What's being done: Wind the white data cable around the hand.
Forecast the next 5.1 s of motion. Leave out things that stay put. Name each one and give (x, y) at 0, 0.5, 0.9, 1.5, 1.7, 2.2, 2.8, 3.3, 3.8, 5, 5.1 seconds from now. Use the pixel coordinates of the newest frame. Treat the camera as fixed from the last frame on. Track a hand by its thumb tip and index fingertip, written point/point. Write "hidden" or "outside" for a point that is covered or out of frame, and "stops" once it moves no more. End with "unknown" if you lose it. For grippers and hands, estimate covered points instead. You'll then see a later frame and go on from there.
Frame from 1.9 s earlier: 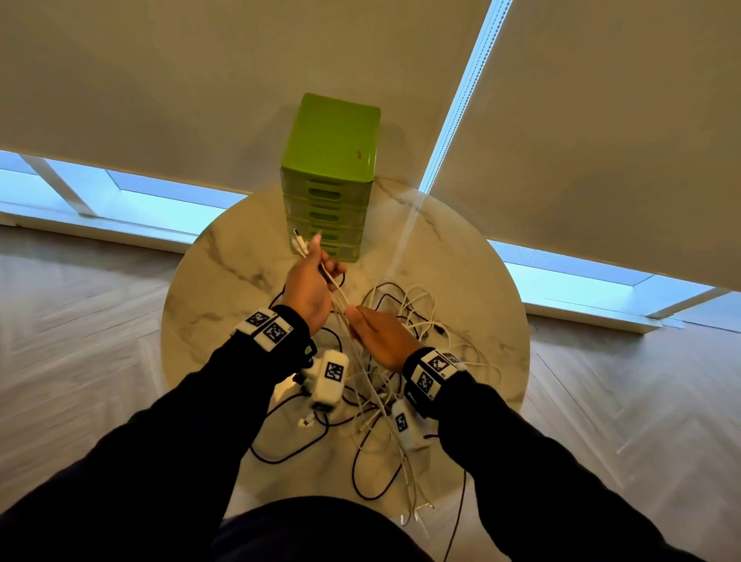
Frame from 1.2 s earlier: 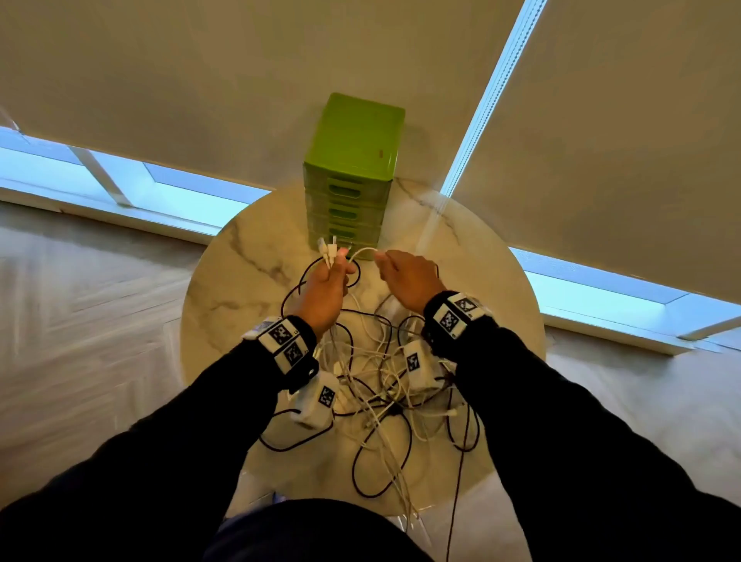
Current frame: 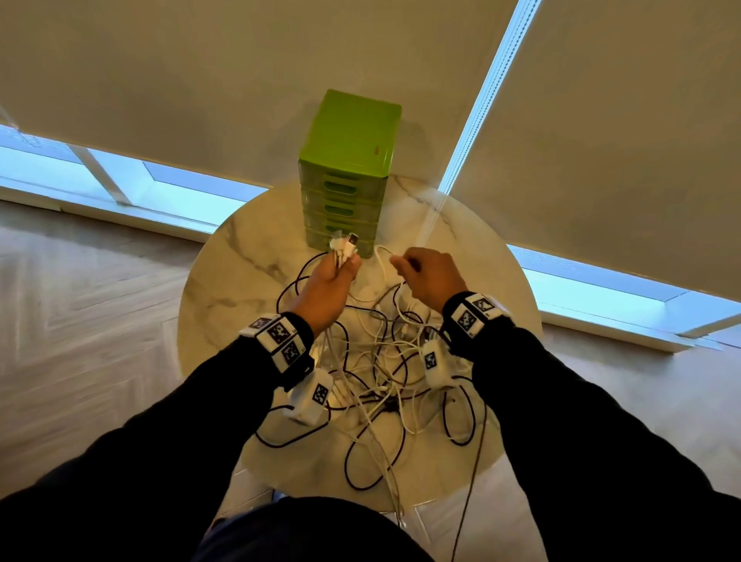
bunch of white data cables: (344, 264) (347, 278) (296, 259) (347, 272) (392, 289) (479, 333) (477, 358) (458, 353) (456, 351) (427, 346) (417, 346)
left hand: (355, 253)/(361, 257) (374, 252)/(378, 270) (302, 210)/(310, 224) (363, 251)/(363, 248) (425, 255)/(414, 264) (501, 343)/(505, 329) (495, 345)/(501, 340) (490, 298)/(488, 325) (479, 284)/(481, 316) (460, 284)/(445, 285) (447, 289)/(434, 290)
right hand: (392, 256)/(404, 277) (361, 285)/(358, 296) (404, 326)/(410, 337) (384, 315)/(393, 309) (421, 357)/(435, 354) (527, 447)/(517, 458) (468, 400)/(469, 401) (469, 401)/(479, 357) (514, 438)/(517, 422) (397, 467)/(404, 423) (387, 471)/(403, 434)

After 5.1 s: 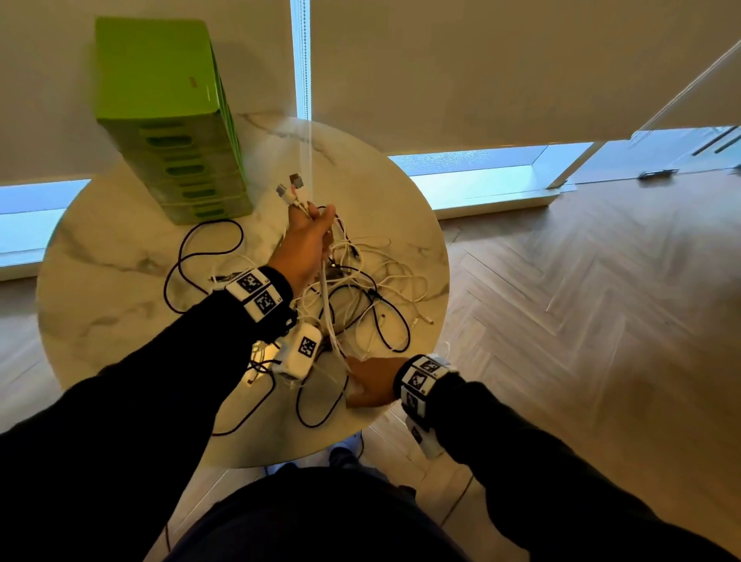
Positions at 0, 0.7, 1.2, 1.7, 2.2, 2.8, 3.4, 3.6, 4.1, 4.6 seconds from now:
bunch of white data cables: (324, 278) (292, 268) (295, 266) (312, 253) (290, 258) (266, 267) (261, 280) (246, 266) (240, 296) (264, 281)
black data cable: (345, 238) (345, 238) (345, 238) (338, 170) (304, 208) (284, 213) (245, 253) (252, 273) (255, 213) (232, 239)
left hand: (328, 210)/(315, 216) (296, 216)/(288, 215) (295, 218)/(290, 218) (316, 211)/(306, 197) (290, 200)/(289, 200) (254, 204)/(248, 206) (243, 226)/(258, 241) (205, 211)/(221, 202) (234, 214)/(240, 242) (230, 205)/(256, 213)
right hand: (342, 399)/(347, 363) (326, 273)/(319, 274) (346, 259)/(355, 245) (338, 165)/(343, 171) (299, 225)/(309, 219) (300, 227)/(303, 242) (269, 268)/(271, 282) (293, 286)/(304, 302) (309, 213)/(318, 234) (266, 256)/(266, 266)

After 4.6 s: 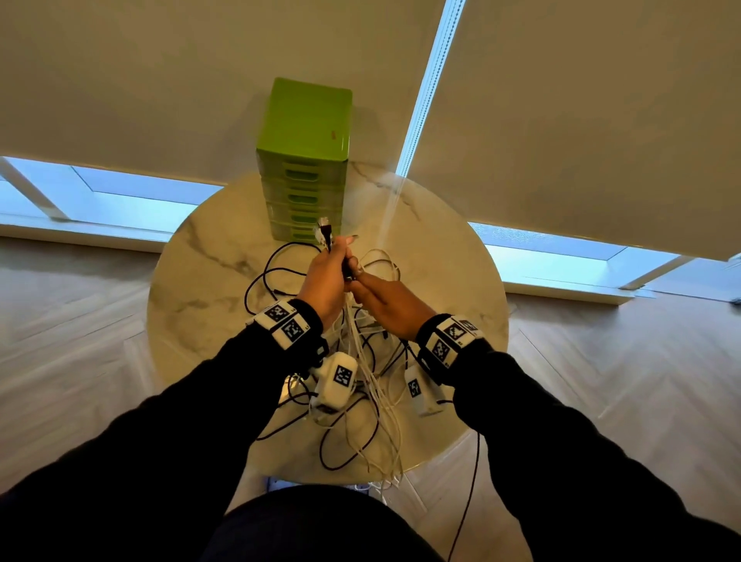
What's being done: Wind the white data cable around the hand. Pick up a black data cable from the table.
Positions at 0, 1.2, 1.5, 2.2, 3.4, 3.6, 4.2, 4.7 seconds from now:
bunch of white data cables: (346, 307) (345, 288) (293, 271) (333, 297) (402, 325) (418, 331) (446, 362) (442, 342)
black data cable: (346, 267) (349, 258) (321, 234) (340, 271) (423, 295) (481, 280) (459, 347) (458, 370)
left hand: (339, 237)/(357, 248) (355, 215)/(358, 211) (287, 184)/(294, 197) (350, 232)/(356, 253) (438, 262)/(438, 262) (458, 274)/(458, 285) (498, 328)/(496, 322) (462, 299)/(470, 306)
right hand: (354, 286)/(350, 295) (362, 246)/(369, 268) (390, 288)/(400, 304) (352, 257)/(353, 272) (453, 290)/(446, 298) (540, 314)/(532, 324) (472, 354)/(474, 343) (475, 424)/(469, 385)

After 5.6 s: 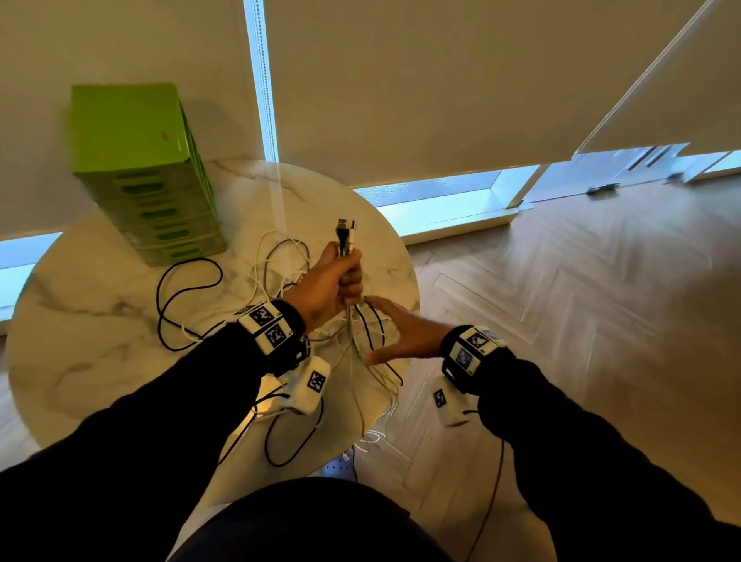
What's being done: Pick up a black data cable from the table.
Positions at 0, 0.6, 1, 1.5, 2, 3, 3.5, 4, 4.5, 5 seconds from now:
bunch of white data cables: (350, 307) (359, 270) (335, 295) (292, 319) (259, 313) (259, 297) (254, 299) (235, 323) (246, 320) (190, 289)
black data cable: (366, 324) (379, 282) (340, 318) (304, 334) (280, 337) (275, 319) (271, 323) (254, 340) (258, 334) (213, 313)
white data cable: hidden hidden hidden hidden (320, 294) (306, 210) (253, 250) (238, 288) (241, 289) (244, 302)
left hand: (357, 254)/(350, 261) (358, 233)/(346, 224) (333, 225)/(347, 230) (261, 253)/(275, 269) (242, 255)/(241, 269) (248, 246)/(253, 261) (234, 236)/(244, 251) (218, 267)/(218, 274) (235, 260)/(244, 263) (131, 223)/(155, 246)
right hand: (362, 358)/(366, 299) (403, 315)/(419, 326) (345, 396)/(346, 358) (337, 408)/(333, 382) (333, 293)/(330, 277) (319, 202)/(325, 203) (260, 248)/(268, 245) (252, 296)/(259, 309) (239, 287)/(238, 297) (288, 322)/(305, 337)

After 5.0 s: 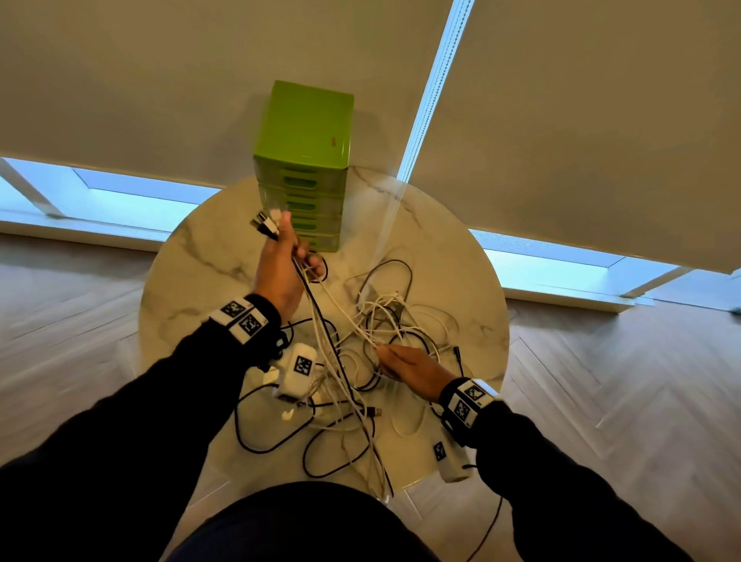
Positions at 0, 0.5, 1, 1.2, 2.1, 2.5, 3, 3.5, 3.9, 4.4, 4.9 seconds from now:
bunch of white data cables: (310, 290) (323, 322) (299, 290) (296, 297) (283, 292) (325, 324) (397, 337) (460, 378) (441, 368) (439, 366) (422, 362)
black data cable: (321, 319) (329, 345) (314, 322) (308, 332) (300, 328) (328, 348) (390, 363) (448, 410) (436, 402) (437, 405) (427, 397)
white data cable: (351, 319) (349, 275) (341, 313) (351, 307) (348, 308) (358, 273) (436, 302) (480, 378) (516, 366) (447, 375) (482, 387)
left hand: (287, 216)/(298, 242) (338, 256)/(348, 283) (268, 211)/(283, 232) (290, 216)/(313, 237) (266, 220)/(273, 239) (346, 258)/(350, 275) (438, 279)/(433, 293) (510, 338)/(501, 355) (482, 309)/(476, 330) (471, 298)/(461, 326) (450, 291)/(443, 318)
right hand: (377, 349)/(388, 371) (355, 275)/(355, 295) (368, 346)/(376, 360) (389, 320)/(395, 337) (397, 344)/(401, 357) (364, 273)/(371, 296) (429, 315)/(426, 320) (465, 409)/(464, 383) (505, 396)/(500, 416) (436, 382)/(435, 392) (488, 424)/(509, 438)

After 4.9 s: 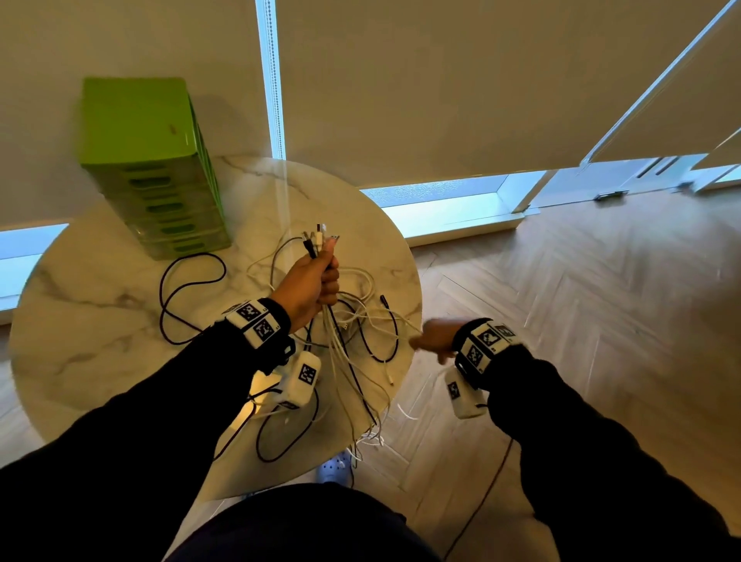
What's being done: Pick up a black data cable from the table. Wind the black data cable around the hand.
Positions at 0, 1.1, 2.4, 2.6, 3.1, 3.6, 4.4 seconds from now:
bunch of white data cables: (328, 313) (300, 299) (277, 322) (275, 326) (263, 342) (264, 323) (218, 297)
black data cable: (342, 342) (305, 316) (296, 341) (292, 345) (286, 357) (288, 346) (247, 324)
left hand: (332, 240)/(332, 266) (300, 238)/(292, 243) (282, 265)/(280, 274) (280, 270)/(276, 279) (267, 286)/(259, 298) (257, 248)/(273, 264) (161, 222)/(187, 248)
right hand: (408, 347)/(429, 352) (319, 402)/(316, 369) (316, 304)/(315, 306) (317, 294)/(295, 292) (313, 249)/(308, 236) (255, 289)/(250, 285) (274, 321)/(285, 337)

